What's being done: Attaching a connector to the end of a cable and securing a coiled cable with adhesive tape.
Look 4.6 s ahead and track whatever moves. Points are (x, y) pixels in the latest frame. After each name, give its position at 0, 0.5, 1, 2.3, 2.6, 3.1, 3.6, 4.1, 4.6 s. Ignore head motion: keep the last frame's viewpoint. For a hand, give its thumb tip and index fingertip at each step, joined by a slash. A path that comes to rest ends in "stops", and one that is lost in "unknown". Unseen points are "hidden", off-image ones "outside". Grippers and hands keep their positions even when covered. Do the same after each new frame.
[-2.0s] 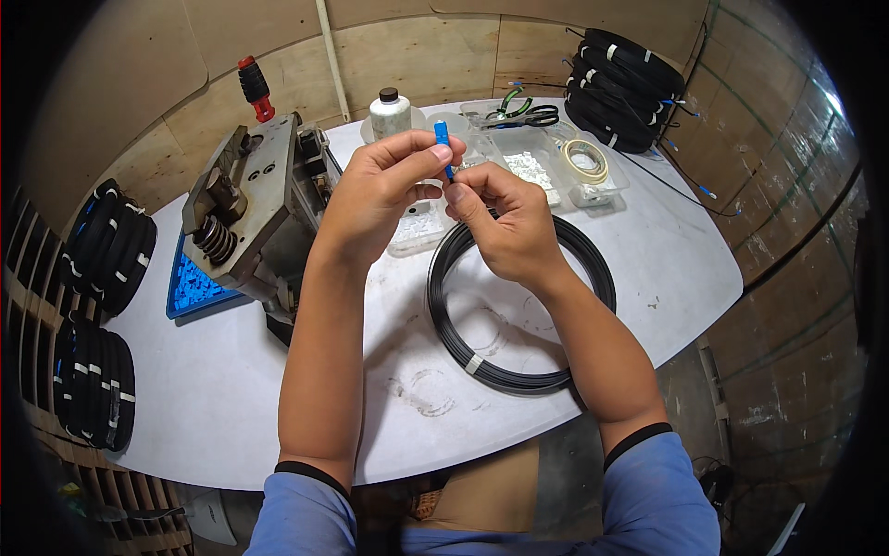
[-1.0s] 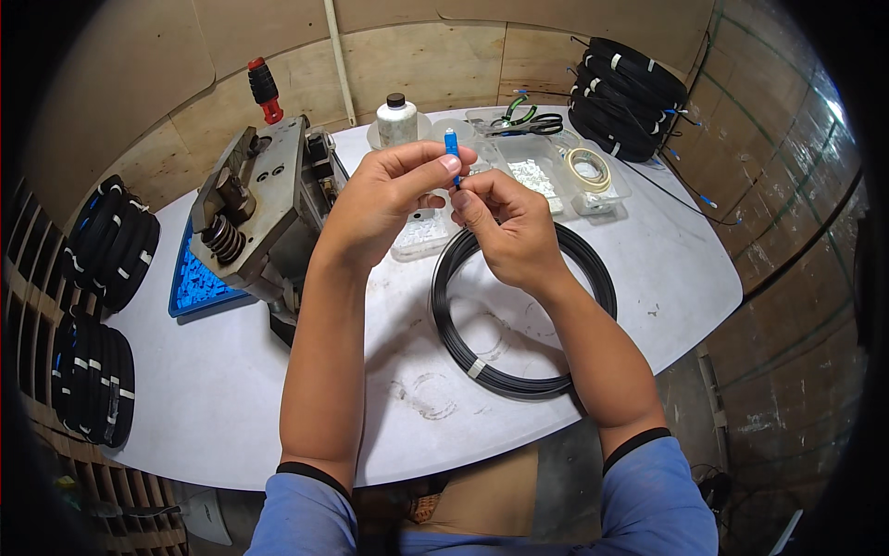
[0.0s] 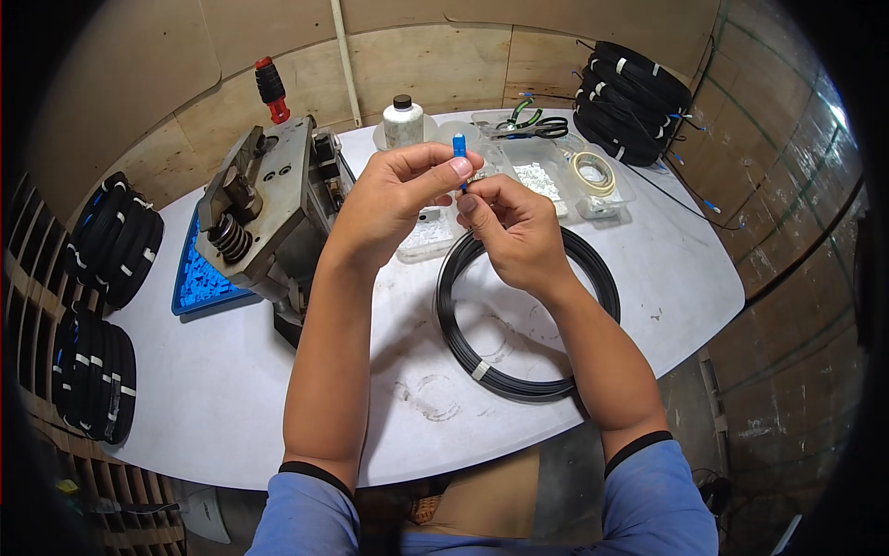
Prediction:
right hand: (462, 202)/(458, 202) (461, 202)/(459, 205) (462, 204)/(458, 203) (466, 197)/(459, 197) (468, 196)/(459, 198) (466, 196)/(470, 198) (475, 189)/(474, 193) (476, 189)/(473, 192) unknown

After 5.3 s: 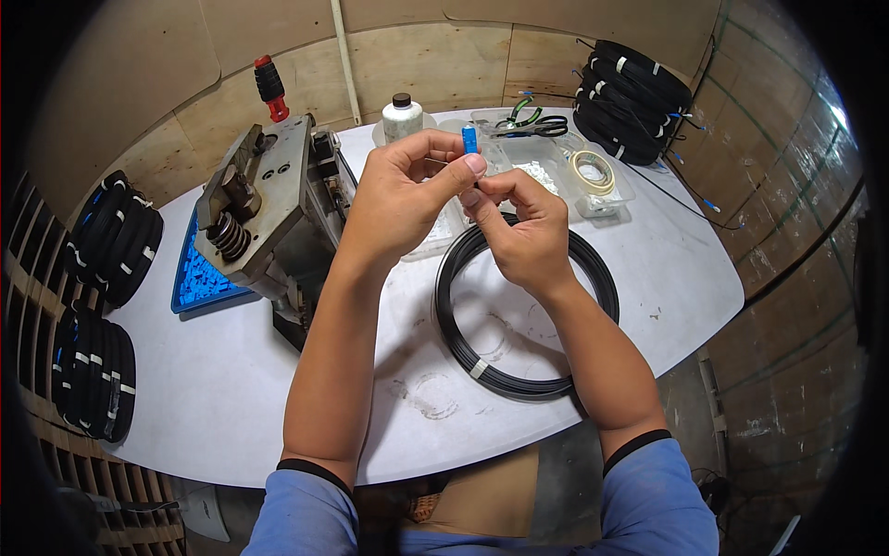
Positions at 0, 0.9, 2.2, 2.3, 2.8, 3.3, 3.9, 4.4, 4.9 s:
left hand: (480, 164)/(478, 158) (455, 152)/(482, 139) (463, 156)/(477, 155) (466, 158)/(480, 160) (466, 155)/(478, 152) (466, 156)/(477, 152) (463, 159)/(473, 148) (477, 178)/(476, 160) (476, 177)/(473, 155)
right hand: (464, 197)/(473, 196) (485, 180)/(481, 194) (479, 185)/(480, 196) (479, 184)/(480, 195) (481, 184)/(479, 195) (480, 184)/(479, 196) (478, 185)/(475, 195) (466, 193)/(465, 194) (469, 192)/(463, 195)

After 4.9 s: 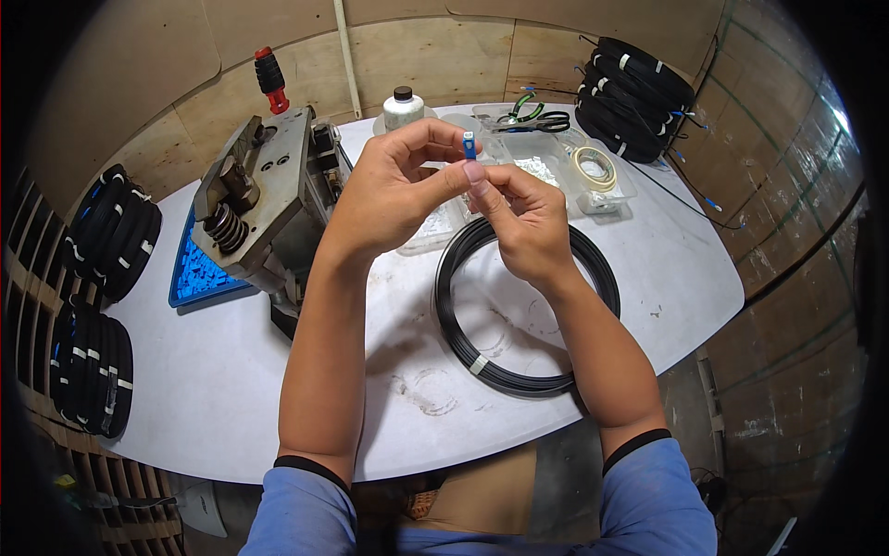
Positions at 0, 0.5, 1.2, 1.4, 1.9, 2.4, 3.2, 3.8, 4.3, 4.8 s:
left hand: (479, 170)/(476, 148) (476, 167)/(476, 145) (470, 177)/(477, 159) (471, 171)/(477, 161) (459, 157)/(470, 152) (457, 162)/(476, 160) (448, 158)/(459, 168) (413, 226)/(410, 223) (409, 231)/(406, 226) (410, 232)/(406, 226)
right hand: (472, 185)/(465, 188) (470, 186)/(465, 190) (465, 189)/(458, 194) (460, 196)/(455, 204) (462, 197)/(457, 209) (465, 197)/(458, 210) (471, 185)/(475, 189) stops

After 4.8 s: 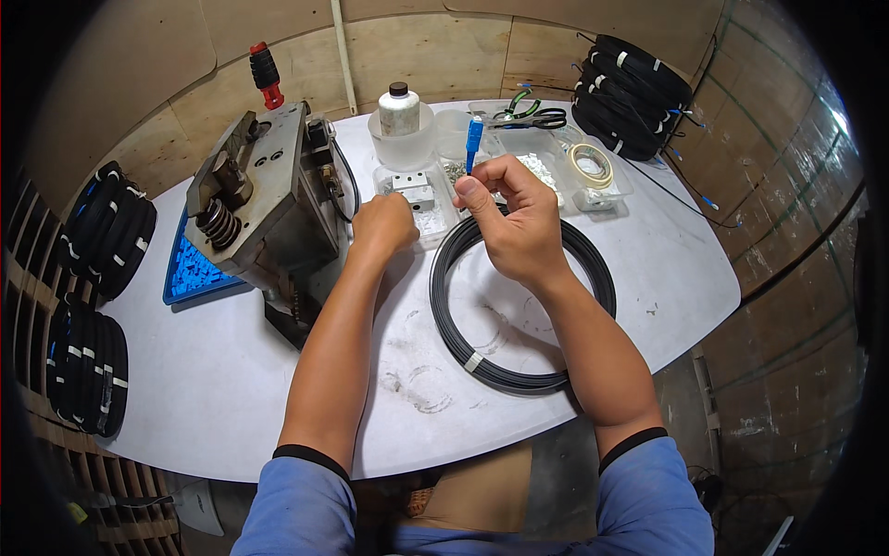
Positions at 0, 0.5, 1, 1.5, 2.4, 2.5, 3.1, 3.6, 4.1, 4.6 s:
blue fiber connector on black cable end: (474, 139) (476, 139) (479, 139) (455, 148) (459, 145) (458, 146) (451, 148) (454, 148) (450, 154) (450, 156)
left hand: (404, 228)/(401, 222) (409, 230)/(416, 226) (408, 217)/(405, 214) (417, 135)/(424, 122) (422, 226)/(421, 219) (423, 229)/(420, 221) (428, 205)/(414, 199) (416, 121)/(430, 118) (421, 123)/(438, 115) (423, 126)/(439, 115)
right hand: (459, 185)/(468, 187) (459, 184)/(468, 187) (462, 182)/(470, 186) (453, 194)/(456, 190) (456, 192)/(456, 188) (456, 193)/(456, 189) (451, 195)/(450, 192) (453, 194)/(454, 194) (455, 198)/(457, 202) (457, 199)/(459, 203)

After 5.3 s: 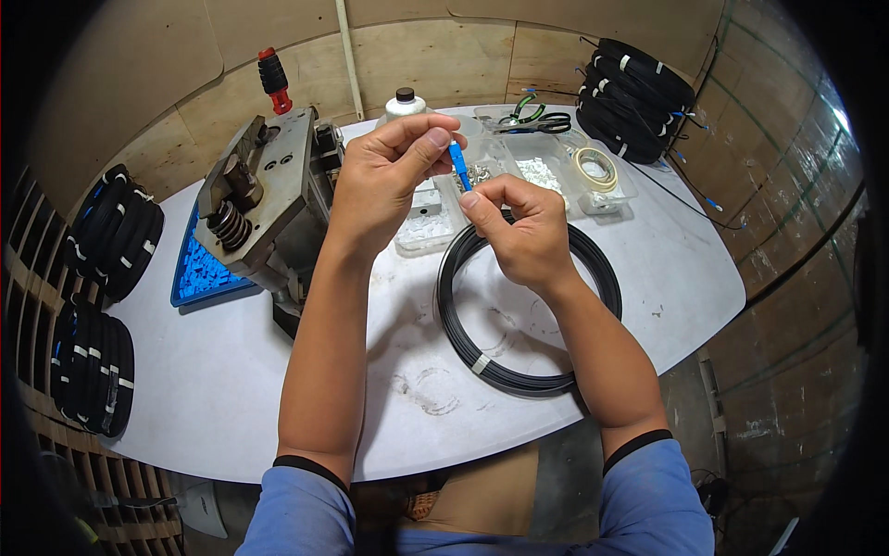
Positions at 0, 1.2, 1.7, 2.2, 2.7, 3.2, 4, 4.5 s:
blue fiber connector on black cable end: (458, 161) (466, 155) (467, 149) (467, 150) (467, 150) (467, 149) (468, 144) (470, 142)
small translucent dust cap: (453, 139) (461, 134) (464, 128) (463, 129) (464, 128) stops
left hand: (443, 135)/(455, 120) (460, 153)/(457, 127) (464, 157)/(452, 107) (455, 156)/(463, 133) (464, 156)/(478, 162) (464, 157)/(478, 162) (470, 155)/(468, 158) (474, 152)/(472, 155)
right hand: (464, 201)/(466, 206) (466, 196)/(469, 202) (467, 192)/(468, 201) (466, 193)/(466, 198) (466, 192)/(465, 198) (466, 192)/(466, 199) (468, 186)/(470, 185) (472, 182)/(472, 184)

